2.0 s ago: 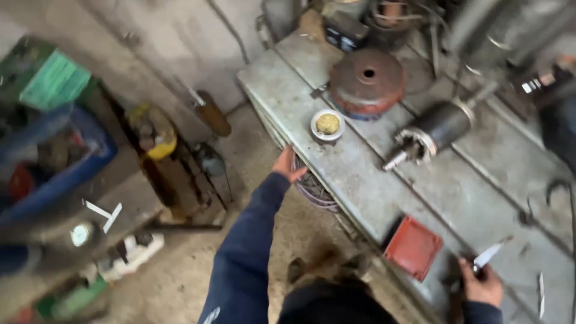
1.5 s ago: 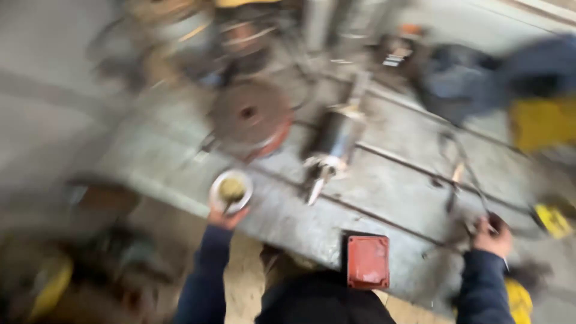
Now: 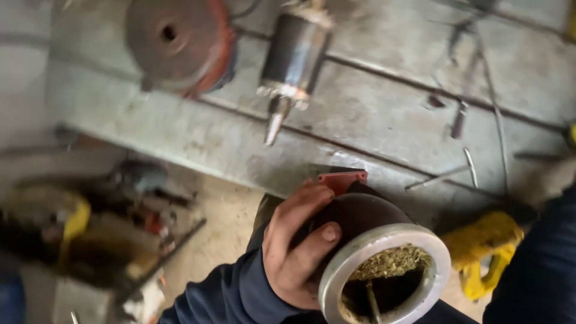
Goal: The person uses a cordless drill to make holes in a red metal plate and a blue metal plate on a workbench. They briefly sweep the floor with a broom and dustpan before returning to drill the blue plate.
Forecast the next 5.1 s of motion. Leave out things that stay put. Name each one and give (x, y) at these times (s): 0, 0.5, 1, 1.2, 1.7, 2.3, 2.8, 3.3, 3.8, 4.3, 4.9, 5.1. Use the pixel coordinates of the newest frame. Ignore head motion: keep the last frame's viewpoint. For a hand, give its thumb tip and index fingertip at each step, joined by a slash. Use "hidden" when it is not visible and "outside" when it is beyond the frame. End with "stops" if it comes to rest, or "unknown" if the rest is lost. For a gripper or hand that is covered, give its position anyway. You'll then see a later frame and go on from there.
mate cup with metal rim and straw: (378, 265) (206, 183) (185, 130) stops
yellow and black cordless drill: hidden hidden (430, 299) (379, 281) (355, 241) (349, 236) (343, 232) (341, 232) (336, 232) (333, 230) (337, 223) (337, 226)
left hand: (358, 262)/(332, 224) (241, 193)/(242, 171) (201, 159)/(161, 128) (202, 173)/(174, 145) (320, 212)/(320, 154) (322, 203)/(324, 162) (320, 200)/(323, 157) (319, 199)/(324, 157) (318, 198)/(322, 156) (317, 196)/(319, 154) stops

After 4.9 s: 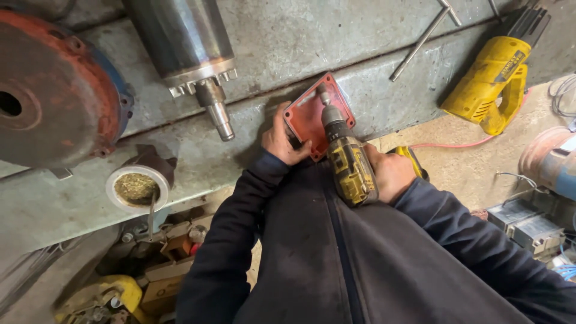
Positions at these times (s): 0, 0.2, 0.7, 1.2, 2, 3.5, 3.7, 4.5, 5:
yellow and black cordless drill: (349, 161) (351, 164) (367, 173) (368, 168) (381, 172) (371, 173) (374, 175) (374, 191) (376, 186)
left hand: (310, 142)/(283, 102) (310, 141)/(283, 101) (306, 138)/(284, 99) (301, 138)/(283, 97) (297, 138)/(286, 99) (298, 139)/(286, 100) (297, 139)/(286, 101) stops
right hand: (356, 176)/(363, 156) (357, 178)/(362, 154) (373, 187)/(379, 169) (368, 187)/(373, 162) (375, 188)/(377, 161) (370, 188)/(371, 163) (373, 192)/(373, 162) (376, 206)/(375, 177) (374, 199)/(374, 172)

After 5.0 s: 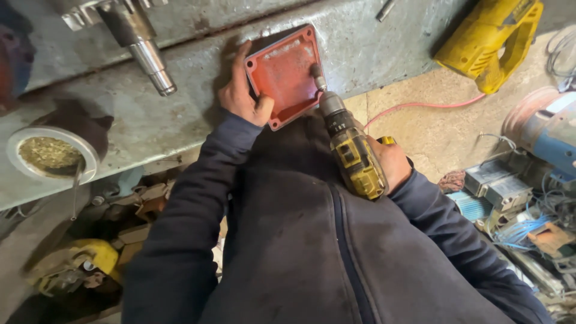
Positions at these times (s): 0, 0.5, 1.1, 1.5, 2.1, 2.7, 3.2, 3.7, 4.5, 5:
yellow and black cordless drill: (354, 152) (345, 141) (350, 158) (348, 159) (342, 140) (333, 145) (325, 144) (327, 149) (326, 155) (329, 158)
left hand: (258, 93)/(242, 44) (260, 96)/(242, 45) (259, 95)/(245, 46) (259, 95)/(243, 44) (260, 97)/(242, 48) (262, 95)/(244, 45) (262, 94)/(242, 44) (264, 81)/(239, 44) stops
right hand: (351, 167)/(353, 136) (348, 156)/(347, 120) (348, 174)/(351, 143) (346, 174)/(347, 147) (341, 156)/(339, 120) (335, 156)/(335, 124) (330, 161)/(330, 122) (331, 166)/(330, 126) (330, 170)/(334, 138) (334, 171)/(339, 149)

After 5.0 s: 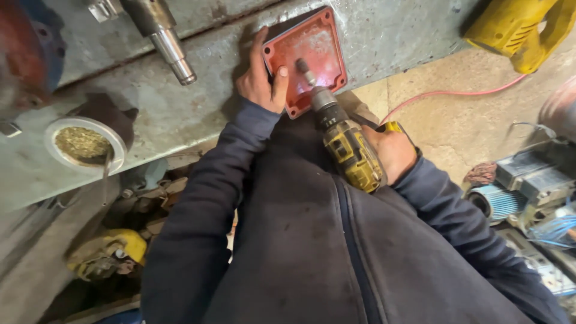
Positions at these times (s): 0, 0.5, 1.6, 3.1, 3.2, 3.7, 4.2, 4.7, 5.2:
yellow and black cordless drill: (349, 146) (341, 147) (352, 141) (365, 154) (364, 151) (362, 153) (369, 151) (372, 148) (378, 121)
red square metal cover plate: (305, 62) (304, 60) (305, 60) (302, 65) (301, 63) (302, 64) (300, 65) (301, 65) (296, 74)
left hand: (284, 67)/(261, 30) (282, 68)/(259, 30) (281, 66)/(260, 31) (278, 68)/(261, 34) (278, 68)/(261, 33) (278, 68)/(262, 32) (278, 68)/(262, 32) (278, 69)/(262, 34) (274, 73)/(259, 42)
right hand: (355, 159)/(360, 136) (351, 162)/(354, 139) (355, 157)/(361, 130) (377, 176)/(362, 136) (379, 179)/(360, 135) (378, 185)/(362, 138) (382, 176)/(376, 137) (386, 170)/(374, 131) (416, 140)/(388, 118)

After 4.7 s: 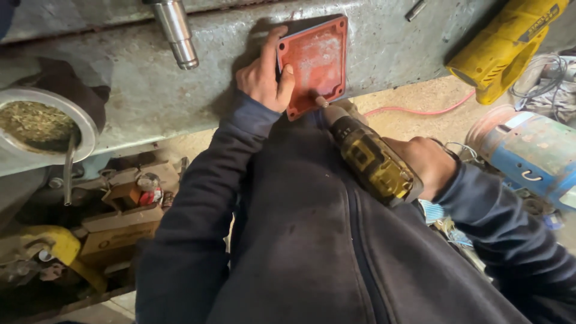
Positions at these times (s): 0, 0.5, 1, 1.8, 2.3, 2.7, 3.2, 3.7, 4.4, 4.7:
yellow and black cordless drill: (371, 158) (376, 133) (399, 132) (378, 162) (381, 151) (377, 160) (376, 161) (376, 156) (380, 136) (378, 130)
right hand: (384, 181)/(373, 143) (412, 156)/(385, 131) (413, 160)/(382, 123) (388, 196)/(368, 151) (371, 178)/(375, 146) (370, 173)/(377, 149) (372, 171)/(378, 150) (372, 166)/(375, 141) (370, 149)/(375, 125) (367, 143)/(373, 116)

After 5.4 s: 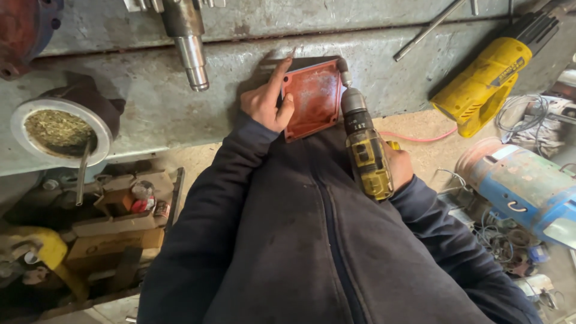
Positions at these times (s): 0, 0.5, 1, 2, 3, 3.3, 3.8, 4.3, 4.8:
yellow and black cordless drill: (367, 152) (352, 161) (362, 160) (355, 160) (343, 166) (343, 167) (349, 161) (355, 157) (368, 158)
left hand: (286, 95)/(285, 58) (287, 95)/(284, 58) (291, 98)/(287, 60) (293, 99)/(286, 58) (297, 100)/(284, 57) (300, 107)/(284, 58) (300, 102)/(287, 57) (296, 85)/(300, 39) (275, 103)/(257, 67)
right hand: (360, 163)/(365, 140) (352, 170)/(353, 151) (356, 167)/(358, 146) (350, 168)/(353, 147) (340, 173)/(339, 151) (341, 174)/(340, 152) (343, 172)/(345, 148) (354, 169)/(360, 149) (365, 159)/(363, 143)

